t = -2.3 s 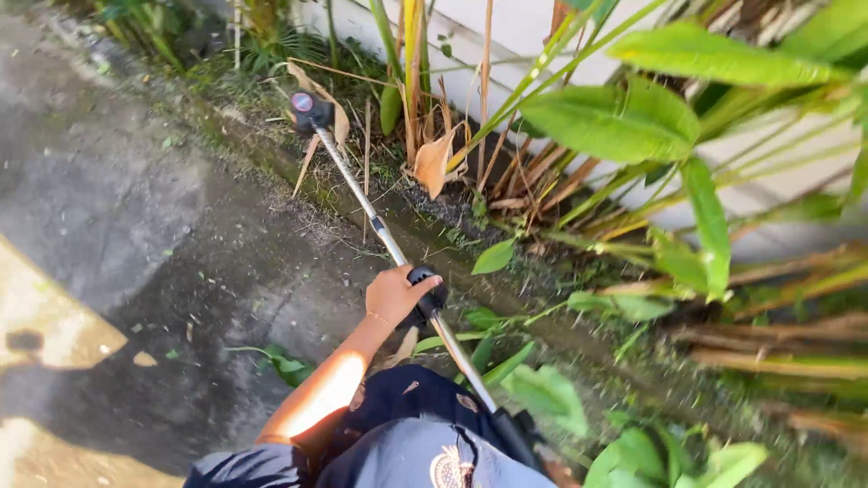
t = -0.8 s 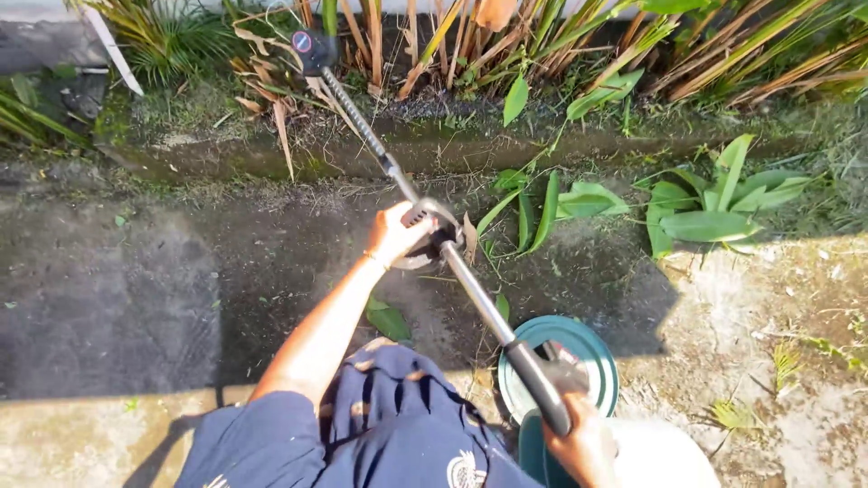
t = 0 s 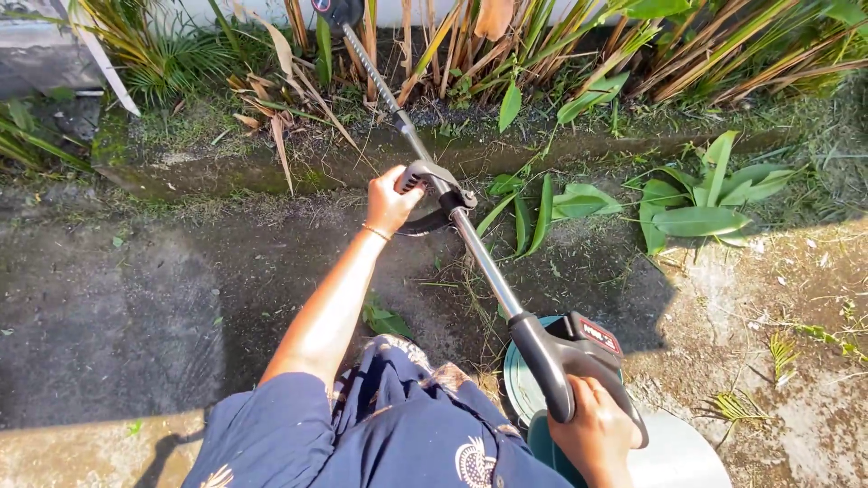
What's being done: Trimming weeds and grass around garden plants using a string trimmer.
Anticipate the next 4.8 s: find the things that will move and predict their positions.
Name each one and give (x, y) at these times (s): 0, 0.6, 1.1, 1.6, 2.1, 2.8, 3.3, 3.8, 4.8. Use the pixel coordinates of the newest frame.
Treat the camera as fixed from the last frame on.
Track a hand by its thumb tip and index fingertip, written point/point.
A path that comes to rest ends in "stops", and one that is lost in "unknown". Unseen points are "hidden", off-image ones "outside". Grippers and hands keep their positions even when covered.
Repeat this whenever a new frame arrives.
cordless string trimmer: (448, 198) (458, 284) (480, 272) (481, 229) (468, 229) (458, 241) (496, 237) (495, 187) (330, 259)
left hand: (422, 186)/(412, 184) (444, 273)/(435, 268) (488, 265)/(480, 255) (497, 208)/(494, 200) (489, 203)/(489, 196) (463, 218)/(460, 208) (454, 227)/(446, 229) (438, 178)/(434, 176) (309, 239)/(317, 259)
right hand: (554, 399)/(565, 379) outside/(587, 463) unknown

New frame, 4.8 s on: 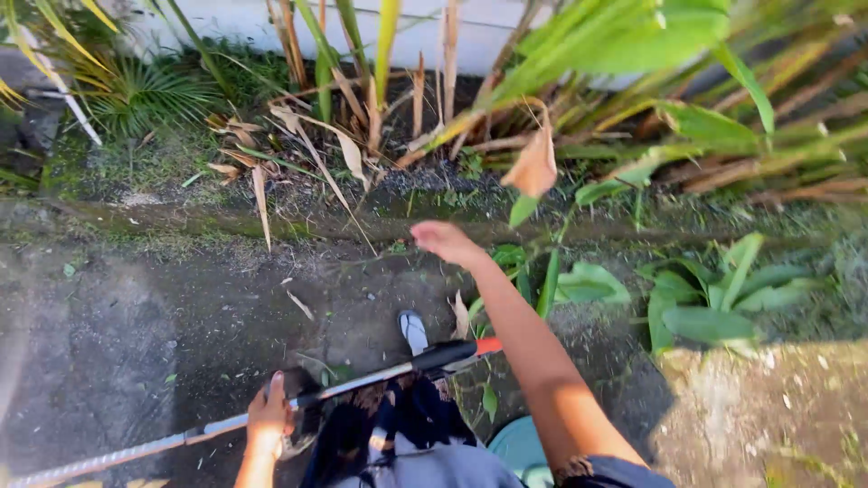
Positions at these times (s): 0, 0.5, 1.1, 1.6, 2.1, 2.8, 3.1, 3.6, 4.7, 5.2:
cordless string trimmer: (301, 403) (308, 407) (316, 411) (325, 463) (318, 417) (250, 306) (260, 304) (299, 286) hidden hidden
long dry pale stalk: hidden (413, 157) (406, 154) (547, 340) (556, 378) stops
thin green-brown plant stems: hidden hidden hidden hidden hidden hidden hidden hidden (311, 182) (318, 216)
right hand: (421, 243)/(413, 234) (417, 121)/(414, 119) (417, 192)/(419, 204) (536, 349)/(528, 332) (499, 449)/(494, 418) (455, 282)/(445, 267) (472, 274)/(455, 253) (489, 322)/(479, 303) (314, 189)/(332, 179) (287, 109)/(294, 123)

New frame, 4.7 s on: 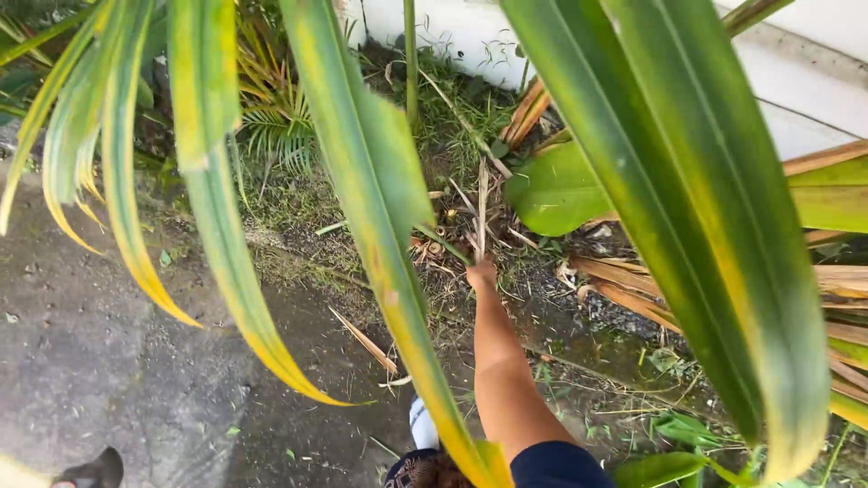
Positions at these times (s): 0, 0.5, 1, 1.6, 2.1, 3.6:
thin green-brown plant stems: (461, 251) (465, 317) (469, 405) outside stops
right hand: (463, 262)/(488, 254) (485, 176)/(483, 194) (510, 442)/(512, 435) outside outside outside

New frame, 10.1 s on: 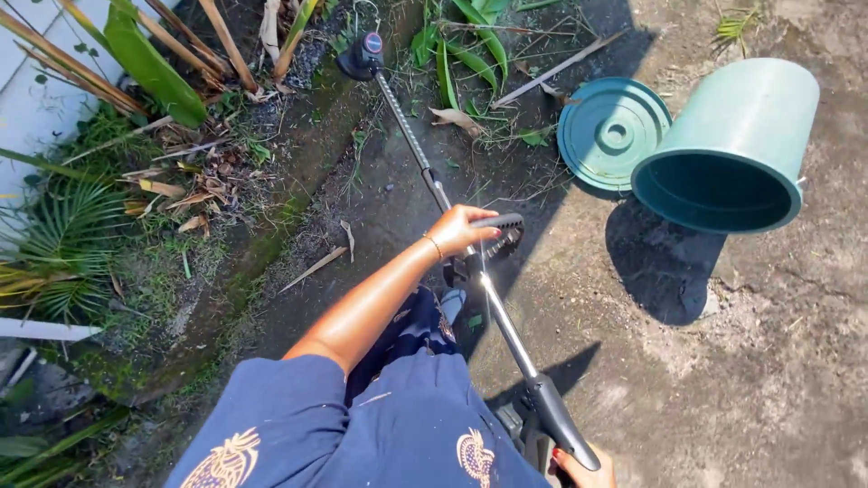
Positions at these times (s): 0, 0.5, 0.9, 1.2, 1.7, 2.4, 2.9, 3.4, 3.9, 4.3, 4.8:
cordless string trimmer: (473, 260) (414, 260) (394, 258) (402, 250) (409, 246) (416, 234) (414, 246) (412, 245) (413, 239) (418, 234) (455, 280)
left hand: (495, 236)/(496, 218) (447, 221)/(452, 209) (430, 220)/(438, 209) (439, 214)/(446, 205) (443, 207)/(449, 199) (447, 192)/(455, 185) (444, 202)/(451, 194) (445, 205)/(450, 198) (445, 198)/(450, 190) (448, 195)/(453, 186) (490, 256)/(493, 236)
right hand: (551, 460)/(550, 459) (499, 466)/(496, 466) (471, 467)/(467, 470) (490, 460)/(483, 464) (498, 441)/(492, 443) (511, 432)/(505, 433) (515, 436)/(510, 439) (505, 437)/(499, 441) (499, 431)/(493, 432) (504, 430)/(500, 431) outside

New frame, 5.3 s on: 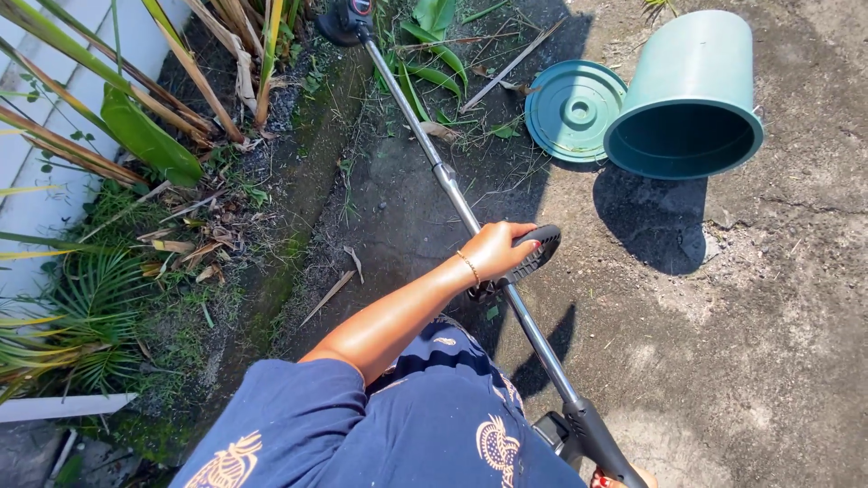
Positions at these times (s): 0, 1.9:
cordless string trimmer: (496, 274) (520, 296)
left hand: (537, 246)/(539, 230) (561, 276)/(566, 244)

